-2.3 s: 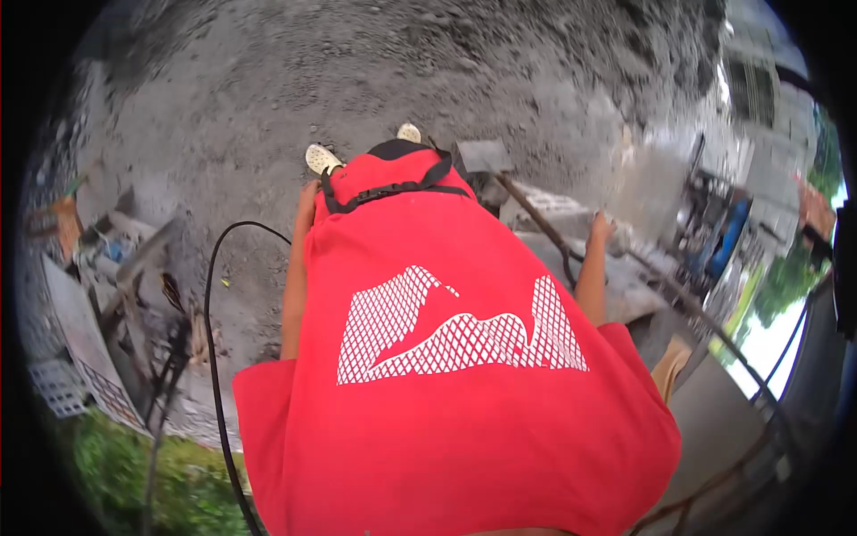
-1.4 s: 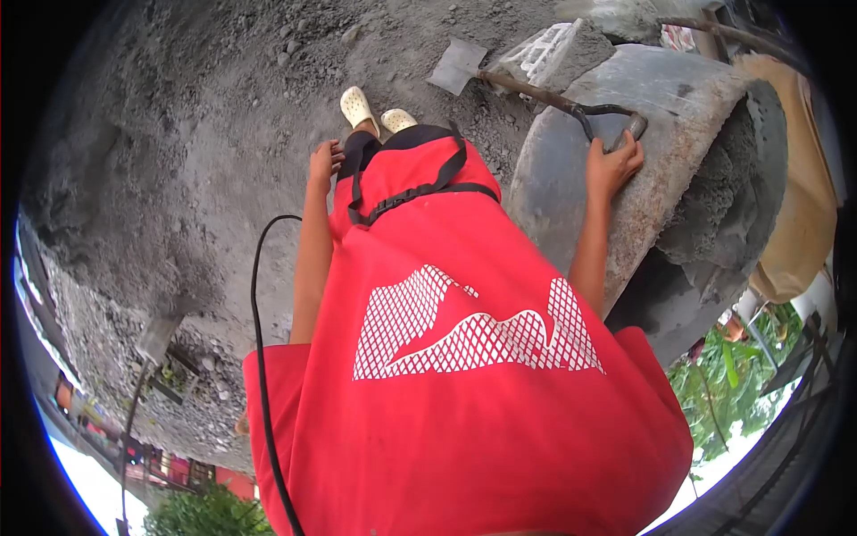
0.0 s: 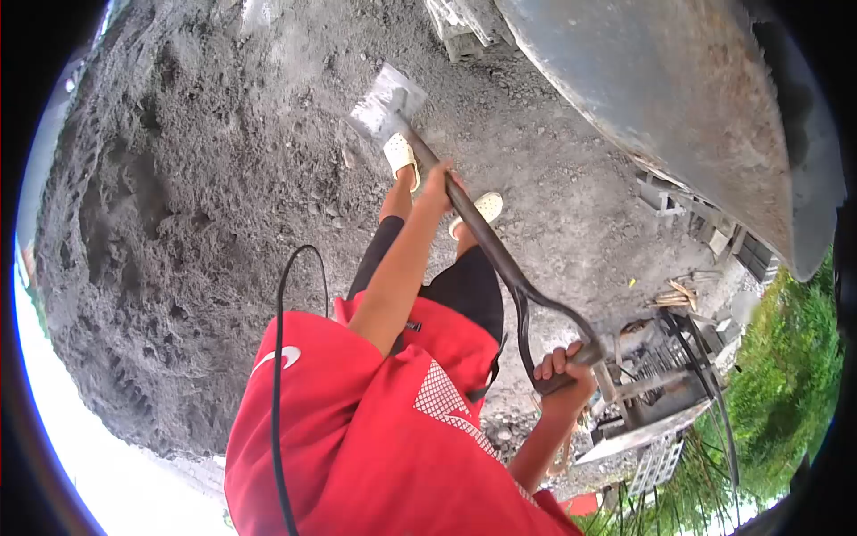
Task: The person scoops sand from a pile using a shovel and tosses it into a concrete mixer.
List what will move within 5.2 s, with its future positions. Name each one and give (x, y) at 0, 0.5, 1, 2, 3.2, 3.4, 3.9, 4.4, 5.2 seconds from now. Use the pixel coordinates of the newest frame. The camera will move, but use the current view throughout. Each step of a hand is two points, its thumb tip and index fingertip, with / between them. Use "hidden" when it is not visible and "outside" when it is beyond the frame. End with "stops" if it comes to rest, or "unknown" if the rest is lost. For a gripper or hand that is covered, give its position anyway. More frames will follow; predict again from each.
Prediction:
metal shovel with D-shaped handle: (471, 217) (499, 259) (471, 210) (429, 178) (422, 146) (383, 143) (376, 226) (367, 222) (535, 64)
left hand: (446, 159)/(451, 174) (515, 253)/(514, 256) (480, 186)/(479, 190) (439, 160)/(437, 163) (421, 100)/(419, 104) (375, 95)/(373, 102) (342, 175)/(344, 185) (328, 181)/(336, 188) (629, 215)/(604, 141)
right hand: (572, 366)/(573, 348) (556, 377)/(554, 382) (520, 308)/(519, 312) (532, 268)/(532, 273) (474, 230)/(476, 231) (462, 247)/(465, 247) (527, 334)/(536, 319) (531, 325)/(532, 318) (518, 369)/(517, 371)

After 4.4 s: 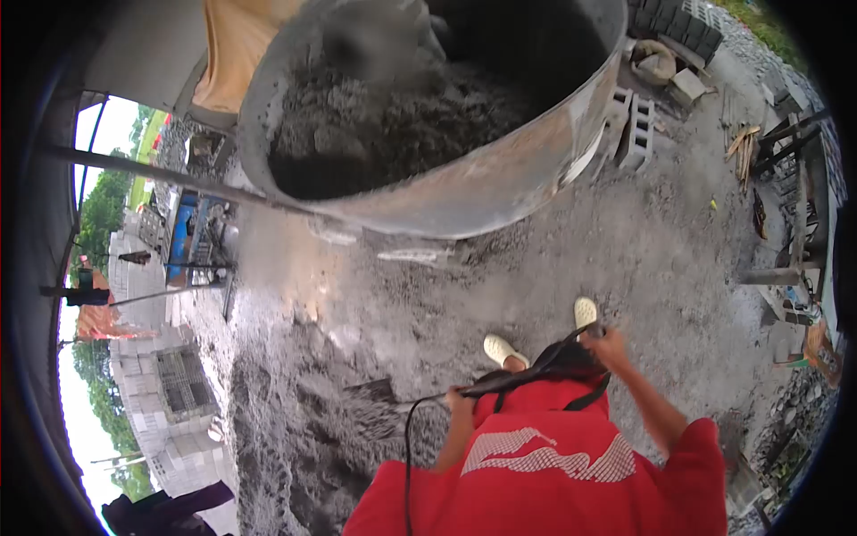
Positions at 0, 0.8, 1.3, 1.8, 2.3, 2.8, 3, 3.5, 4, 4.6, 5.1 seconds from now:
metal shovel with D-shaped handle: (485, 387) (431, 277) (478, 367) (419, 416) (384, 434) (388, 412) (396, 410) (417, 419) (407, 427) (359, 433) (320, 417)
left hand: (451, 385)/(458, 386) (459, 281)/(437, 276) (441, 351)/(447, 358) (406, 425)/(410, 430) (394, 448)/(397, 451) (414, 460)/(418, 461) (427, 463)/(431, 463) (456, 466)/(460, 465) (451, 464)/(455, 463) (393, 459)/(395, 459) (348, 436)/(350, 436)
right hand: (585, 343)/(588, 339) (618, 371)/(620, 373) (652, 341)/(654, 334) (448, 358)/(444, 337) (370, 331)/(369, 322) (338, 320)/(335, 312) (340, 331)/(338, 323) (352, 348)/(348, 338) (332, 363)/(328, 355) (298, 364)/(297, 354) (267, 342)/(268, 335)

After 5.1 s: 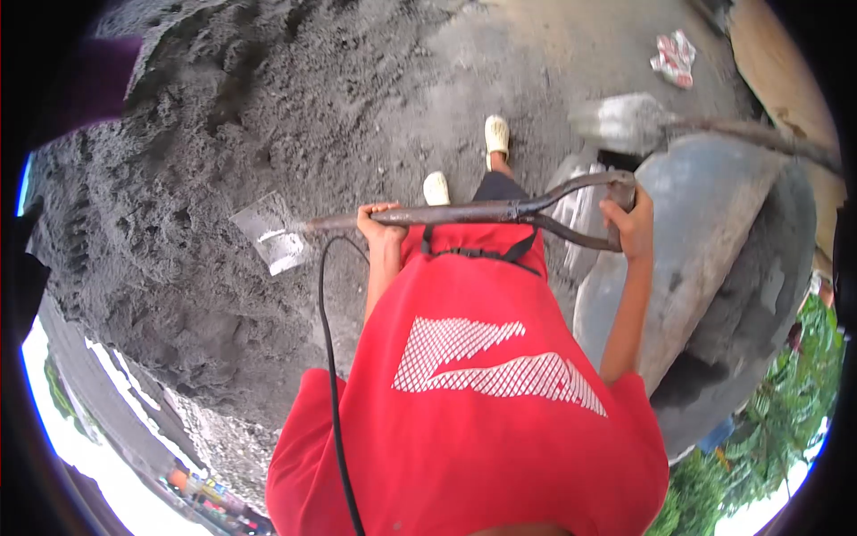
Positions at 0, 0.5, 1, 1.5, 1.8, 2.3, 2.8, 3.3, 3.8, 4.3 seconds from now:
metal shovel with D-shaped handle: (426, 214) (436, 121) (365, 69) (326, 7) outside hidden hidden hidden (138, 8) (152, 23)
left hand: (370, 202)/(372, 209) (372, 149)/(377, 154) (339, 127)/(344, 129) (314, 60)/(317, 61) (259, 1)/(262, 2) unknown
right hand: (605, 198)/(610, 185) (592, 36)/(589, 31) outside outside unknown

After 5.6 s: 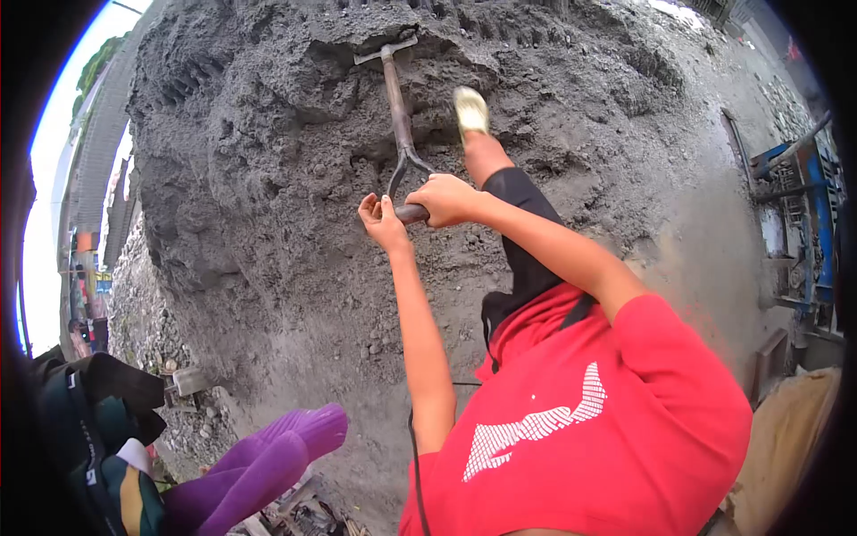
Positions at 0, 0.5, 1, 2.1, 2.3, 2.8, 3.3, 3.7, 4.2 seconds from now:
metal shovel with D-shaped handle: (400, 123) (425, 130) (498, 154) (571, 233) (577, 256) (519, 311) outside outside (480, 507)
left hand: (384, 196)/(375, 194) (435, 224)/(429, 217) (497, 176)/(505, 174) (576, 228)/(578, 231) (584, 249)/(588, 252) (532, 295)/(536, 297) outside outside outside
right hand: (433, 217)/(420, 209) (470, 238)/(465, 232) (587, 261)/(584, 256) (663, 258)/(667, 257) (673, 276)/(676, 275) (623, 244)/(625, 243) (472, 421)/(468, 415) (507, 478)/(506, 478) (497, 405)/(496, 398)

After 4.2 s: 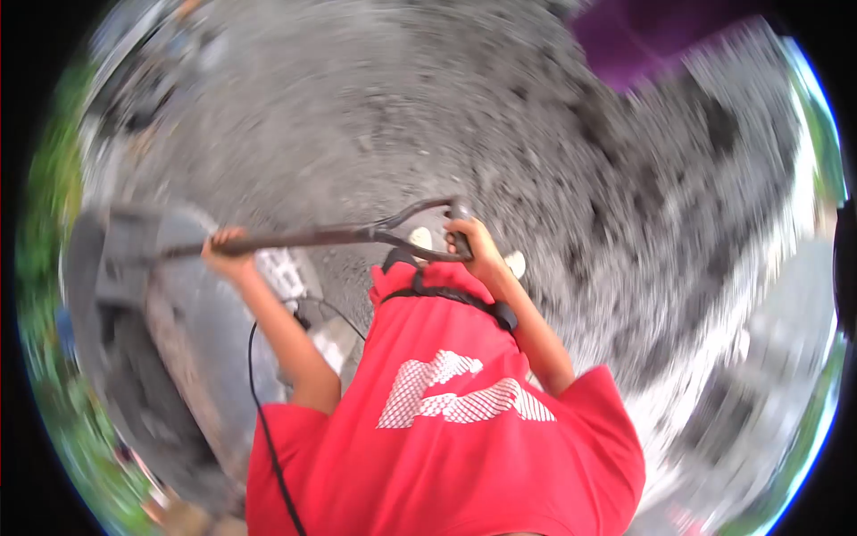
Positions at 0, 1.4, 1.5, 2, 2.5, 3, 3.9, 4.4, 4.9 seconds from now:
metal shovel with D-shaped handle: (288, 240) (722, 234) (710, 210) (693, 204) (685, 190) (623, 193) (567, 308) (523, 304) (469, 198)
left hand: (213, 237)/(220, 243) (646, 206)/(641, 216) (629, 192)/(623, 198) (674, 177)/(680, 176) (654, 172)/(658, 172) (556, 187)/(552, 187) (562, 297)/(559, 298) (533, 291)/(527, 282) (472, 183)/(471, 190)
right hand: (446, 225)/(449, 223) (687, 245)/(692, 246) (682, 211)/(686, 211) (655, 201)/(662, 200) (640, 187)/(643, 190) (547, 210)/(553, 211) (558, 398)/(577, 406) (517, 416)/(516, 417) (568, 337)/(566, 339)

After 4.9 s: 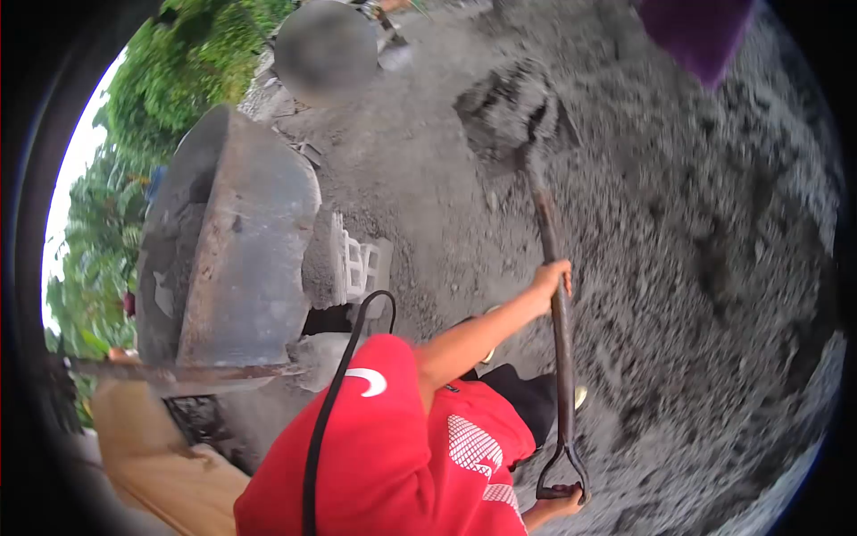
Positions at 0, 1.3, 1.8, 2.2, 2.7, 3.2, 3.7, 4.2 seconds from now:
metal shovel with D-shaped handle: (557, 284) (532, 307) (652, 521) (786, 432) (767, 386) (758, 362) (708, 355) (671, 423)
left hand: (567, 268)/(562, 275) (500, 247)/(495, 251) (677, 443)/(672, 439) (765, 383)/(748, 376) (760, 348)/(769, 343) (723, 336)/(729, 331) (647, 342)/(644, 332) (669, 412)/(657, 426)
right hand: (579, 486)/(576, 487) (669, 430)/(691, 408) unknown

